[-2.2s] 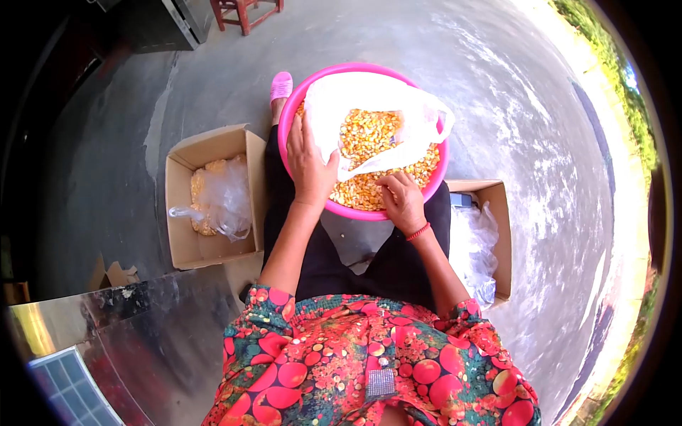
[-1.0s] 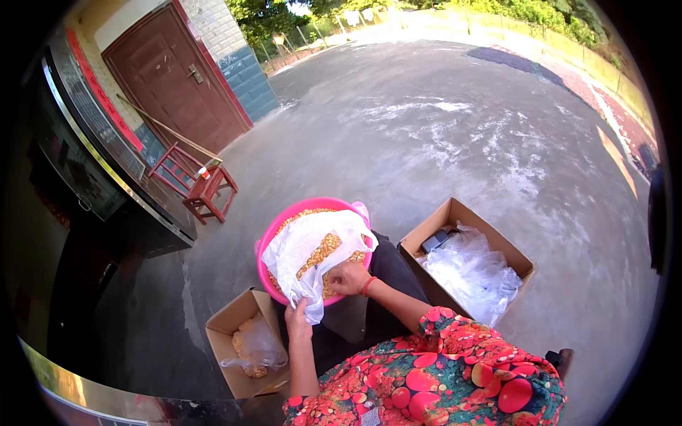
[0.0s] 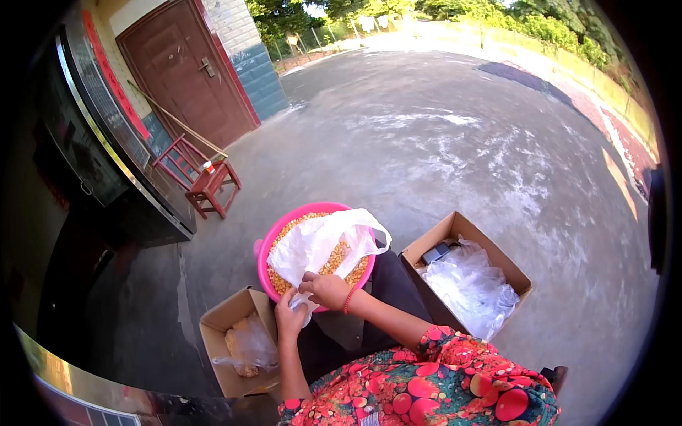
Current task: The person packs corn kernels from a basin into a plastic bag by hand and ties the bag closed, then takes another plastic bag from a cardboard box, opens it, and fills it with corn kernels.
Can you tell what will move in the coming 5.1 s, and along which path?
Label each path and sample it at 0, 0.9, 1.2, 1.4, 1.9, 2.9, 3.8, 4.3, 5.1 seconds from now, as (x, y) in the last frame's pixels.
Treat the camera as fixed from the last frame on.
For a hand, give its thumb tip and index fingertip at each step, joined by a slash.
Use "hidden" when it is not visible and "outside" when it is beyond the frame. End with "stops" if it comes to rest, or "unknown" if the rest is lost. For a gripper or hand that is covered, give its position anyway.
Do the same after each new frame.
white plastic bag: (323, 249) (330, 250) (331, 251) (333, 246) (324, 261) (317, 263) (314, 256) (312, 247) (292, 220)
left hand: (303, 304)/(298, 290) (303, 291)/(299, 279) (296, 286)/(295, 277) (309, 280)/(307, 274) (291, 275)/(300, 271) (277, 276)/(290, 267) (283, 274)/(288, 268) (295, 269)/(299, 269) (253, 225)/(265, 222)
right hand: (311, 298)/(302, 290) (302, 286)/(300, 283) (316, 282)/(305, 271) (308, 265)/(301, 262) (345, 241)/(343, 235) (344, 253)/(339, 227) (312, 261)/(307, 248) (323, 277)/(314, 270) (321, 238)/(316, 233)

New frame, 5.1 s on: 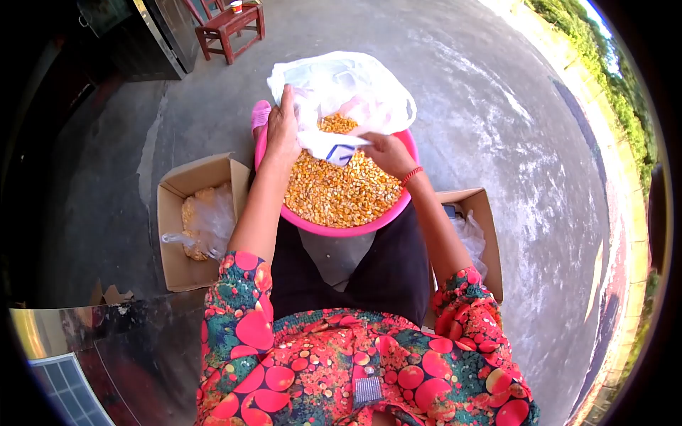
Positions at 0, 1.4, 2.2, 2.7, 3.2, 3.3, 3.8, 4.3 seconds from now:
white plastic bag: (341, 104) (329, 146) (332, 146) (334, 145) (329, 147) (326, 147) (332, 145) (332, 150)
left hand: (285, 87)/(299, 90) (290, 148)/(299, 147) (290, 153)/(295, 147) (292, 154)/(296, 147) (290, 153)/(296, 147) (290, 153)/(297, 147) (304, 158)/(299, 148) (284, 154)/(289, 151)
right hand: (366, 145)/(360, 135) (351, 178)/(355, 173) (320, 218)/(313, 216) (333, 203)/(329, 193) (337, 132)/(336, 149) (328, 135)/(327, 146) (335, 211)/(330, 204) (336, 200)/(335, 195)

